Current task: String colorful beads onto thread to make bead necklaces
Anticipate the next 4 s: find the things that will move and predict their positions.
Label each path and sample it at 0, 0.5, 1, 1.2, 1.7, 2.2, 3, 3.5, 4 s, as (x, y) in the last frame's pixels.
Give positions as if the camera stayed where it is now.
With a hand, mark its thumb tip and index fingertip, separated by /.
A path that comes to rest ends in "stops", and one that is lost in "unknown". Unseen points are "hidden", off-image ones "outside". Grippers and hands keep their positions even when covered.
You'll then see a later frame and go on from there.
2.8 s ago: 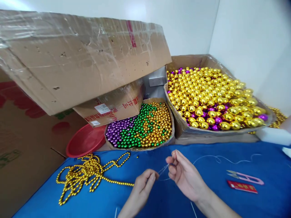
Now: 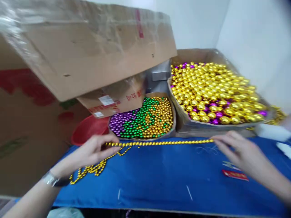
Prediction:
long gold bead strand: (98, 163) (102, 159) (98, 160) (99, 160) (97, 161) (97, 160) (96, 157) hidden hidden
short gold bead strand: hidden hidden hidden hidden hidden hidden (185, 152) (225, 142) (226, 145)
white thread: (209, 149) (214, 155) (210, 155) (211, 156) (210, 156) (212, 157) (201, 151) (182, 140) (165, 152)
pink thread snips: (231, 166) (231, 166) (231, 166) (231, 166) (231, 166) (231, 166) (231, 166) (231, 166) (228, 157)
left hand: (121, 151)/(122, 149) (119, 187)/(122, 186) (120, 195)/(118, 195) (120, 196)/(119, 198) (120, 192)/(119, 195) (121, 184)/(124, 186) (130, 164)/(126, 171) unknown
right hand: (219, 146)/(214, 142) (201, 190)/(201, 196) (199, 193)/(199, 199) (197, 194)/(199, 200) (197, 195)/(198, 201) (196, 186)/(198, 191) (178, 156)/(179, 160) (232, 141)/(231, 136) (228, 158)/(222, 158)

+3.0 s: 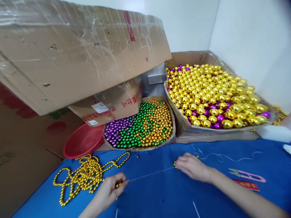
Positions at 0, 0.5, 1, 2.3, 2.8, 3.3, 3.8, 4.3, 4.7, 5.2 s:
short gold bead strand: (186, 160) (227, 146) (229, 152) stops
white thread: (202, 157) (182, 147) (164, 163) (164, 163) (164, 163) (164, 163) (164, 163) (164, 163) (172, 161) (270, 196)
pink thread snips: (248, 176) (248, 176) (233, 166) (175, 159) (173, 157) (173, 156) (171, 152) (170, 153) (184, 162) hidden
right hand: (179, 166)/(180, 170) (234, 145)/(233, 140) (233, 166)/(225, 165) (174, 159)/(174, 158) (177, 158)/(173, 158) (173, 155)/(169, 154) (171, 154)/(170, 150) (170, 155)/(169, 150) (183, 162)/(179, 161) outside

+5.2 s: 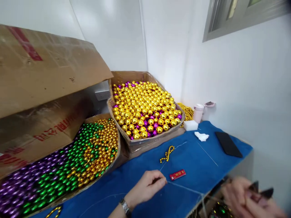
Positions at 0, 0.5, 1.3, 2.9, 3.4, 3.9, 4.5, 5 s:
white thread: (182, 187) (202, 205) (184, 196) hidden (166, 194) (152, 197) (149, 199) (150, 197)
pink thread snips: (259, 195) (258, 216) outside (200, 167) (200, 173) stops
long beading needle: (207, 154) (207, 154) (207, 154) (207, 154) (204, 148) (195, 152) (150, 195) (149, 195)
left hand: (167, 178)/(168, 187) (196, 207)/(199, 202) outside unknown
right hand: (245, 196)/(241, 211) (250, 214)/outside outside (200, 164)/(200, 158) (205, 157)/(206, 155) (199, 167)/(193, 160) (156, 203)/(150, 200) (157, 201)/(151, 201)

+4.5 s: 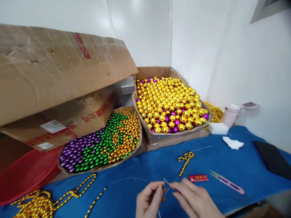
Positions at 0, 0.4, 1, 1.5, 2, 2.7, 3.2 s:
short gold bead strand: (186, 161) (186, 161) (186, 161) (186, 161) (186, 161) (184, 154) (186, 155)
white thread: (169, 188) (169, 186) (171, 185) (172, 184) (172, 186) (173, 140) (169, 123)
long beading needle: (169, 185) (169, 185) (170, 186) (170, 189) (180, 156) (194, 110) (168, 27)
right hand: (176, 194)/(169, 189) (177, 192)/(171, 191) (177, 192)/(172, 192) (176, 193)/(173, 195) unknown

